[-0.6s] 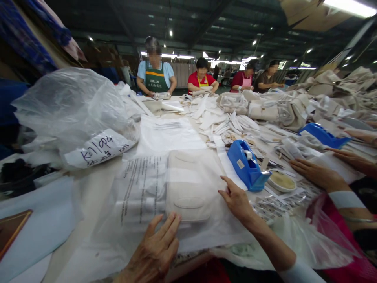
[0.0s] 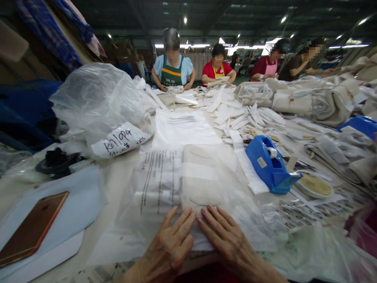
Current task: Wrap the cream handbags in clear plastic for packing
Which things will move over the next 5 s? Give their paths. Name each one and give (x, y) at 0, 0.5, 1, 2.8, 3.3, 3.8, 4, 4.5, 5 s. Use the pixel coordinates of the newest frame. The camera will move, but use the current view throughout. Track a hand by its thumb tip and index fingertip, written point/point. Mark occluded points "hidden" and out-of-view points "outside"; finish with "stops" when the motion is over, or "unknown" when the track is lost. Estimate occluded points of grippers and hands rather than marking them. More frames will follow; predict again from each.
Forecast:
left hand: (184, 242)/(189, 246) (179, 231)/(187, 229) (187, 201)/(186, 215) unknown
right hand: (212, 239)/(196, 223) (217, 225)/(205, 226) (208, 206)/(213, 218) (298, 156)/(294, 166) (305, 170)/(300, 177) (291, 201)/(295, 209) (256, 224)/(259, 234) (197, 198)/(199, 200) (200, 209)/(193, 199)

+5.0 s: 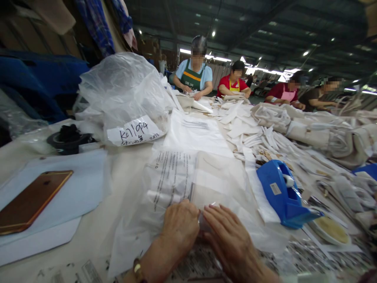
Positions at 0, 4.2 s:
cream handbag in clear plastic bag: (197, 189) (177, 187)
left hand: (192, 208)/(193, 219) (125, 199)/(126, 209)
right hand: (213, 225)/(207, 211) (164, 235)/(164, 250)

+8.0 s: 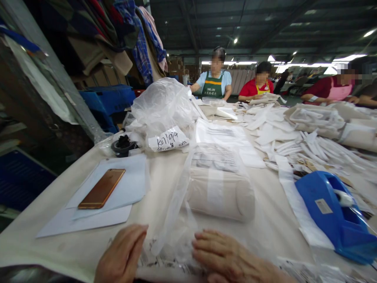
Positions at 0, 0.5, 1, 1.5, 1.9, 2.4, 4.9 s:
cream handbag in clear plastic bag: (217, 185) (214, 187) (216, 183) (214, 185) (215, 185) (212, 195) hidden
left hand: (142, 231)/(147, 220) (165, 225)/(183, 222) (168, 224)/(190, 223) (164, 226)/(191, 223) (173, 225)/(188, 216) (179, 203)/(176, 212) unknown
right hand: (202, 274)/(187, 254) (177, 260)/(173, 246) (262, 250)/(242, 231) (256, 251)/(241, 238) (253, 223)/(244, 231) (255, 213)/(256, 231) outside

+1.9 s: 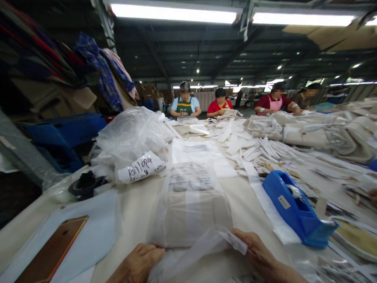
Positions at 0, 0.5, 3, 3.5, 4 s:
cream handbag in clear plastic bag: (192, 206) (190, 219) hidden hidden (192, 213)
left hand: (150, 273)/(167, 254) (155, 240)/(153, 253) unknown
right hand: (232, 238)/(227, 250) (231, 227)/(237, 247) (350, 246)/(344, 255) (313, 256)/(320, 269) (208, 216)/(210, 215)

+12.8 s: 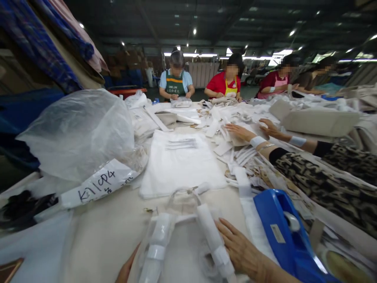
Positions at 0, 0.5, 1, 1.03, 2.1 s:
cream handbag with wrapped handles: (183, 255) outside outside outside outside
right hand: (218, 248)/(207, 240) outside/(228, 275) outside outside outside

